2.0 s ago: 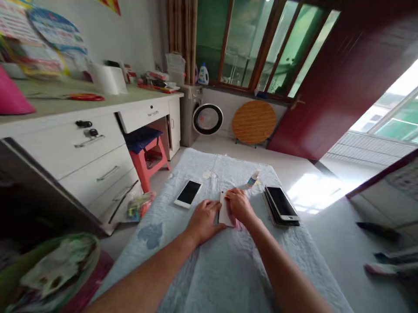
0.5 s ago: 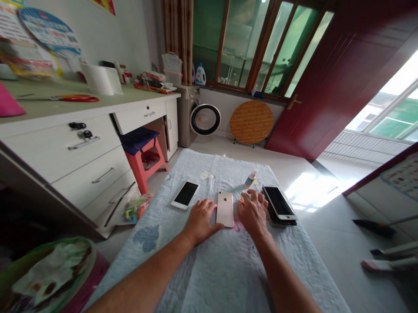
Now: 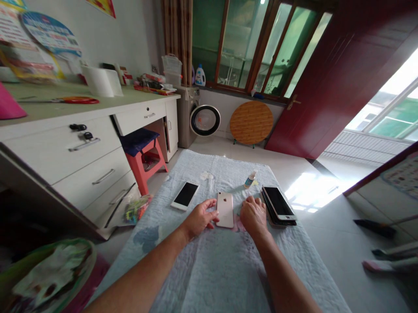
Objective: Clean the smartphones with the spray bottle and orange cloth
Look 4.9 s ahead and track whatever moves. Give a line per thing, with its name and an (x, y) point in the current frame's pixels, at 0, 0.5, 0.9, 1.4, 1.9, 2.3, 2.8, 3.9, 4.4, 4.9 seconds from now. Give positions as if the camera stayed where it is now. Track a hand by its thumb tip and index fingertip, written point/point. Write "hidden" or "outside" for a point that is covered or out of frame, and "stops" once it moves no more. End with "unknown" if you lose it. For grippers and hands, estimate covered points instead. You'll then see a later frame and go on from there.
rose gold smartphone: (225, 210) (224, 207) (224, 204) (225, 211) (222, 208) (221, 210) (268, 191) (276, 198) stops
left hand: (220, 212)/(219, 202) (215, 205)/(216, 199) (213, 204)/(217, 198) (214, 205)/(217, 198) (211, 202)/(213, 196) (202, 198)/(206, 192) stops
right hand: (244, 209)/(243, 212) (220, 213)/(225, 209) (220, 214)/(223, 208) (233, 209)/(227, 200) (221, 213)/(225, 203) (220, 218)/(223, 202) (263, 194)/(269, 184) (270, 198)/(281, 192) stops

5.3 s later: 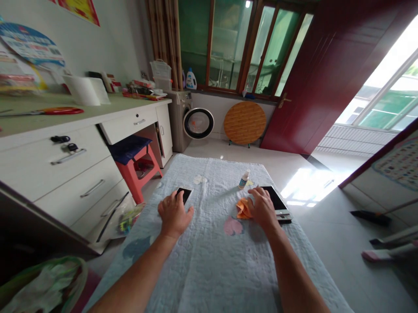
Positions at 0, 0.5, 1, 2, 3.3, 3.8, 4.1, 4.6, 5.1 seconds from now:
white smartphone: (181, 198) (182, 200) (184, 201) (208, 214) (215, 216) (216, 219) (217, 218) (216, 221) (218, 217)
orange cloth: (244, 209) (240, 208) (231, 212) (223, 207) (217, 227) (225, 205) (224, 203) (211, 203) (225, 202)
left hand: (188, 205)/(183, 192) (185, 204)/(179, 192) (187, 207)/(181, 191) (213, 230)/(212, 200) (219, 240)/(216, 211) (221, 241)/(217, 211) (221, 242)/(218, 212) (223, 239)/(219, 209) (225, 240)/(218, 213)
right hand: (250, 198)/(247, 193) (244, 205)/(244, 206) (231, 213)/(229, 213) (224, 207)/(220, 205) (223, 230)/(213, 234) (226, 202)/(223, 203) (224, 201)/(222, 204) (211, 199)/(209, 202) (230, 202)/(225, 202)

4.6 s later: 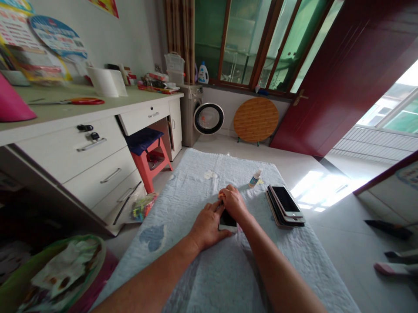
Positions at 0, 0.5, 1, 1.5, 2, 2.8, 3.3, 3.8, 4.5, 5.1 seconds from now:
orange cloth: (222, 198) (236, 198) (225, 198) (224, 210) (225, 219) (226, 201) (224, 223) (237, 226) (232, 204) (226, 193)
left hand: (234, 234)/(230, 205) (236, 236)/(228, 209) (234, 236)/(229, 205) (230, 233)/(221, 193) (233, 234)/(228, 207) (230, 234)/(225, 197) (230, 235)/(228, 208) stops
right hand: (222, 195)/(219, 197) (241, 199)/(236, 199) (227, 194)/(223, 197) (225, 214)/(219, 216) (229, 221)/(223, 225) (227, 201)/(225, 204) (229, 229)/(222, 232) (243, 227)/(236, 229) (236, 204)/(231, 204) (228, 192)/(225, 192)

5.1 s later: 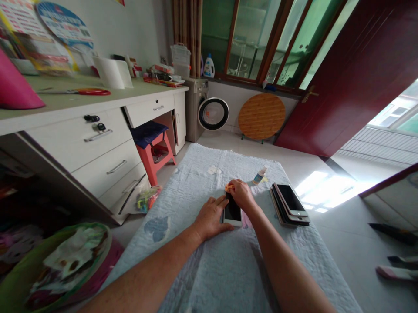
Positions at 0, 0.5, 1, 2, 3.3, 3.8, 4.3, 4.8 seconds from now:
orange cloth: (229, 189) (233, 189) (233, 189) (228, 219) (226, 188) (235, 190) (236, 189) (226, 188)
right hand: (232, 188)/(228, 188) (236, 189)/(232, 189) (236, 188)/(232, 189) (232, 221)/(227, 228) (230, 186)/(226, 188) (234, 188)/(232, 190) (238, 189)/(233, 191) (227, 188)/(223, 190)

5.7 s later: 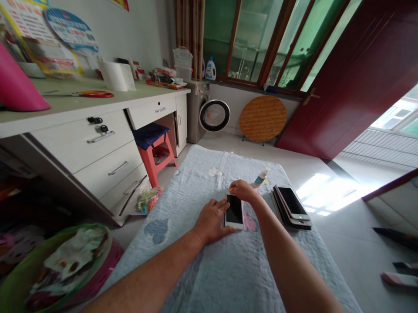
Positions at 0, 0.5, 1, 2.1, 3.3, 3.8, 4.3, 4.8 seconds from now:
orange cloth: (231, 190) (237, 192) (243, 197) (247, 224) (247, 220) (251, 233) (242, 229) (234, 228)
left hand: (238, 232)/(233, 207) (240, 232)/(233, 209) (238, 232)/(233, 206) (236, 231)/(231, 204) (236, 231)/(231, 204) (236, 230)/(231, 204) (232, 230)/(231, 204) (230, 227)/(231, 204)
right hand: (233, 191)/(229, 192) (237, 191)/(235, 194) (244, 194)/(240, 196) (248, 220)/(244, 223) (245, 215)/(244, 219) (248, 231)/(246, 233) (242, 229)/(239, 228) (233, 226)/(232, 227)

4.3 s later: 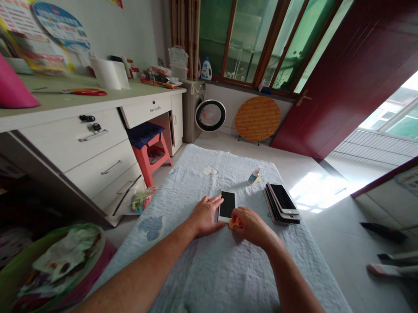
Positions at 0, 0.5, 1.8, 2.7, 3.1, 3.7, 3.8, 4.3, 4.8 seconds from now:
orange cloth: (235, 224) (227, 224) (223, 223) (235, 220) (220, 215) (219, 209) (223, 202) (222, 189) (222, 187)
left hand: (225, 226)/(225, 201) (223, 223)/(225, 201) (222, 225)/(225, 201) (226, 225)/(225, 201) (222, 221)/(220, 190) (223, 223)/(220, 203) (226, 226)/(220, 206) (226, 224)/(227, 218) (226, 224)/(224, 219)
right hand: (235, 224)/(233, 223) (226, 222)/(225, 222) (223, 222)/(223, 222) (234, 218)/(234, 220) (221, 212)/(218, 214) (221, 208)/(220, 211) (224, 200)/(221, 203) (222, 188)/(220, 189) (223, 187)/(220, 189)

